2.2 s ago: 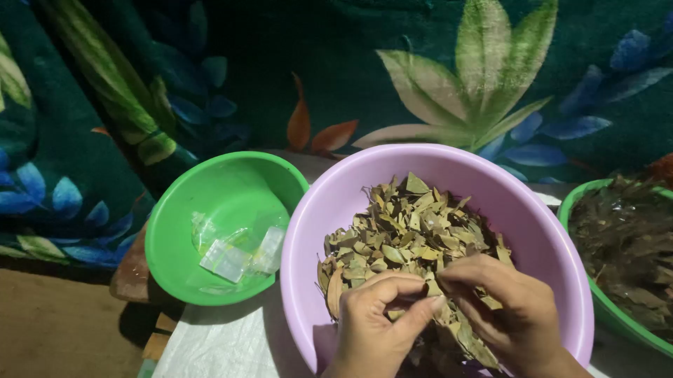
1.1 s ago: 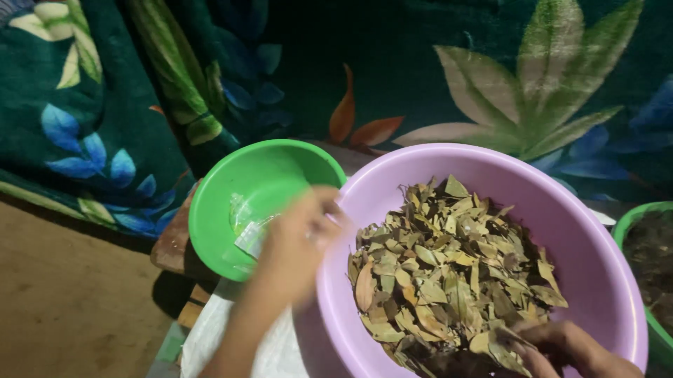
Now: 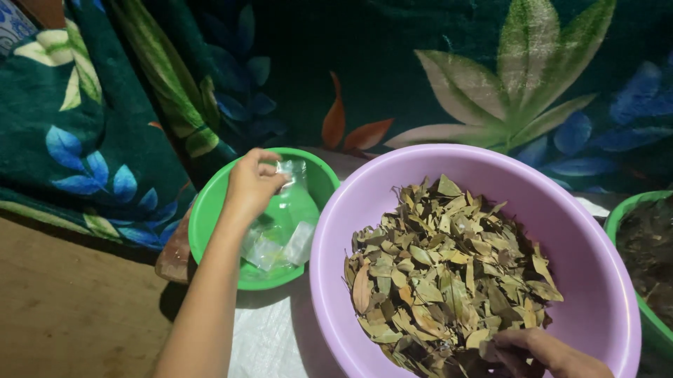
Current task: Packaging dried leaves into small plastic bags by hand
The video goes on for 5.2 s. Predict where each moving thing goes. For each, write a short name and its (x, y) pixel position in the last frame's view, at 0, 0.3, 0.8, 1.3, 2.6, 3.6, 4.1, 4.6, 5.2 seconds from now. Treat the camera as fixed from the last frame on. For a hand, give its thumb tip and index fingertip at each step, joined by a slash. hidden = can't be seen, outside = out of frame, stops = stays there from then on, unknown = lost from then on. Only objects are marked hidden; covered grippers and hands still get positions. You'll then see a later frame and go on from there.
small clear plastic bag: (290, 175) (395, 268) (443, 299) (446, 297) (415, 291) (420, 263) (419, 270) (432, 277) (430, 281)
small bunch of dried leaves: (490, 350) (494, 331) (463, 312) (473, 312) (448, 268) (446, 276) (477, 238) (466, 250) (469, 251)
left hand: (287, 177)/(280, 162) (403, 251)/(403, 258) (440, 313)/(446, 233) (443, 305)/(445, 295) (407, 287)/(418, 275) (412, 266)/(410, 260) (424, 279)/(414, 256) (423, 277)/(419, 267) (421, 276)/(409, 272)
right hand: (507, 372)/(494, 342) (497, 343)/(484, 332) (472, 317)/(462, 316) (479, 328)/(469, 309) (453, 277)/(450, 266) (447, 283)/(430, 256) (477, 247)/(480, 231) (464, 257)/(470, 251) (468, 256)/(474, 250)

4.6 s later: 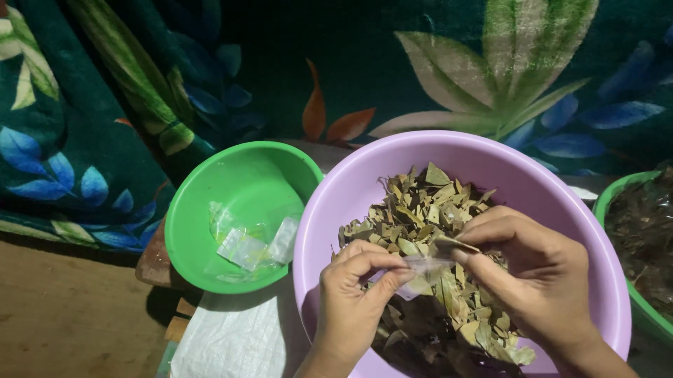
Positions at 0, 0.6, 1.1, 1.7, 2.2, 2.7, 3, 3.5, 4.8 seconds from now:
small clear plastic bag: (421, 273) (419, 278) (416, 270) (409, 270) (389, 260) (416, 263) (367, 245) (348, 249) (430, 284)
small bunch of dried leaves: (454, 246) (458, 246) (441, 257) (419, 270) (386, 260) (416, 263) (367, 247) (348, 249) hidden
left hand: (411, 273)/(406, 263) (409, 273)/(396, 269) (408, 272)/(395, 264) (416, 282)/(402, 243) (412, 262)/(381, 209) (414, 269)/(403, 256) (357, 250)/(336, 231) (335, 256)/(349, 250) (425, 282)/(449, 300)
right hand: (453, 253)/(459, 246) (457, 252)/(463, 245) (440, 258)/(444, 255) (422, 278)/(433, 280) (409, 303)/(385, 280) (432, 278)/(414, 281) (396, 268)/(387, 260) (380, 257)/(380, 258) (434, 300)/(448, 297)

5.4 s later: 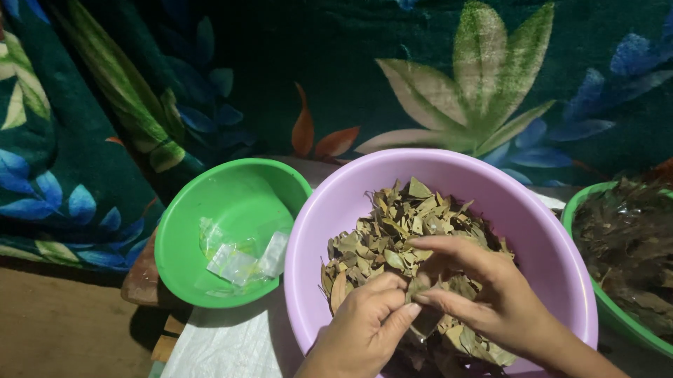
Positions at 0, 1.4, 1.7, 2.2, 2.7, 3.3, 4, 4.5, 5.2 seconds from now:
small clear plastic bag: (423, 307) (391, 274) (392, 275) (389, 284) (390, 275) (375, 256) (338, 272) (380, 278) (408, 291)
small bunch of dried leaves: (423, 307) (391, 279) (390, 279) (387, 286) (388, 277) (375, 256) (338, 274) (380, 280) hidden
few dried leaf pieces: (423, 283) (417, 250) (402, 252) (392, 264) (392, 266) (381, 245) hidden hidden hidden
few dried leaf pieces: hidden hidden hidden hidden hidden hidden hidden (419, 243) (412, 277)
left hand: (419, 306)/(405, 325) (379, 276)/(346, 214) (383, 278)/(345, 215) (389, 287)/(348, 217) (392, 283)/(354, 232) (362, 265)/(344, 231) (323, 283)/(319, 286) (384, 286)/(391, 277) (408, 290)/(417, 290)
right hand: (423, 296)/(412, 241) (442, 259)/(427, 231) (429, 262)/(409, 245) (395, 269)/(377, 230) (431, 275)/(385, 211) (390, 263)/(383, 204) (322, 292)/(326, 295) (427, 249)/(421, 248) (414, 302)/(405, 265)

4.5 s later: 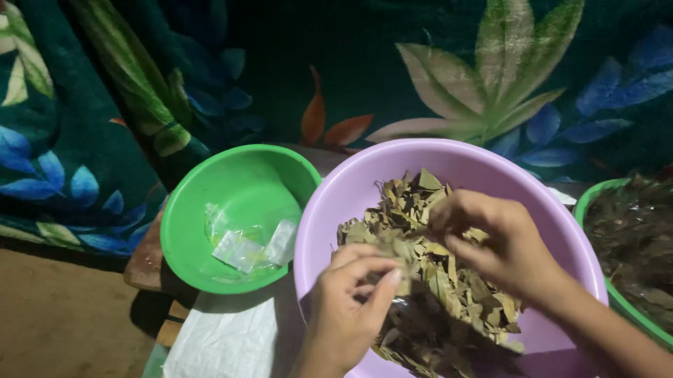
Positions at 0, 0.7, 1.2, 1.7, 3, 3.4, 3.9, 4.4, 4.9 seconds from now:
small clear plastic bag: (393, 268) (423, 281) (423, 287) (403, 251) (416, 271) (560, 206) (623, 205) (596, 207) hidden
small bunch of dried leaves: (393, 270) hidden hidden (403, 254) (416, 271) (560, 206) hidden hidden hidden
few dried leaf pieces: (433, 233) (427, 267) (432, 285) (442, 207) (420, 265) hidden hidden hidden hidden
left hand: (397, 276)/(404, 267) (423, 280)/(431, 280) (413, 287)/(425, 277) (404, 257)/(366, 194) (413, 279)/(414, 262) (394, 303)/(384, 262) (394, 295)/(389, 270) (390, 292)/(386, 271) (375, 293)/(371, 273)
right hand: (441, 240)/(436, 238) (428, 292)/(420, 255) (443, 291)/(439, 291) (456, 215)/(458, 197) (427, 267)/(431, 269) (611, 250)/(586, 205) (629, 185)/(613, 184) (604, 189)/(603, 195) (503, 231)/(496, 231)

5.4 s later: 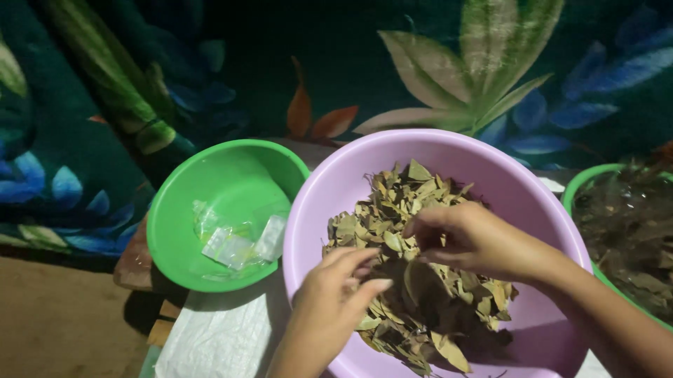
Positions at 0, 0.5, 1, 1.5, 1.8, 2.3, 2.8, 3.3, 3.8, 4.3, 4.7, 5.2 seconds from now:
small bunch of dried leaves: (411, 248) (397, 239) (387, 238) (399, 238) (408, 244) (438, 253) (462, 300) (462, 296) (458, 235) (444, 205) (428, 231) (410, 238)
small clear plastic bag: hidden hidden hidden hidden hidden hidden (270, 218) (249, 188) (377, 209) (399, 241) (398, 263) (394, 247)
left hand: (389, 281)/(380, 248) (387, 246)/(394, 236) (381, 236)/(384, 234) (392, 250)/(385, 222) (400, 266)/(398, 223) (355, 233)/(354, 201) (282, 220)/(268, 211) (235, 185)/(239, 178) (370, 212)/(368, 210) (384, 237)/(392, 237) (392, 259)/(399, 258) (387, 253)/(387, 243)
right hand: (421, 260)/(413, 246) (406, 252)/(416, 252) (406, 268)/(384, 255) (405, 264)/(399, 257) (416, 252)/(418, 227) (447, 271)/(438, 255) (468, 307)/(465, 303) (467, 303)/(461, 300) (463, 249)/(472, 235) (449, 217)/(446, 204) (441, 239)/(433, 234) (417, 246)/(420, 243)

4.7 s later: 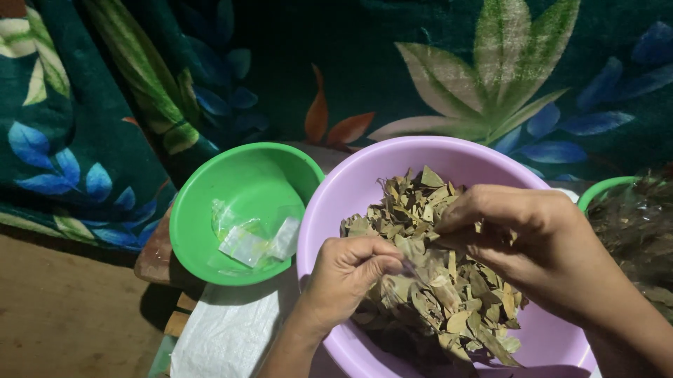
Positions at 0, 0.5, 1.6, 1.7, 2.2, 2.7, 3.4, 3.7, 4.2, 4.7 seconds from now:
small bunch of dried leaves: (437, 237) (421, 243) (439, 203) (436, 204) (421, 240) (441, 263) (430, 254) (449, 235) (419, 218) (427, 229)
small clear plastic bag: (408, 268) (404, 252) (395, 248) (400, 251) (410, 270) (416, 272) (415, 269) (402, 253) (391, 247) (404, 257)
left hand: (402, 263)/(409, 263) (398, 258)/(398, 247) (381, 243)/(389, 245) (385, 244)/(393, 245) (412, 270)/(411, 280) (402, 261)/(410, 253) (409, 265)/(402, 255) (407, 261)/(392, 225) (379, 241)/(388, 250) (392, 251)/(397, 246)
right hand: (450, 245)/(443, 240) (427, 251)/(429, 249) (449, 219)/(445, 196) (444, 221)/(445, 197) (439, 241)/(436, 237) (458, 265)/(450, 264) (430, 267)/(430, 258) (463, 249)/(452, 236) (436, 230)/(439, 219) (438, 236)/(438, 231)

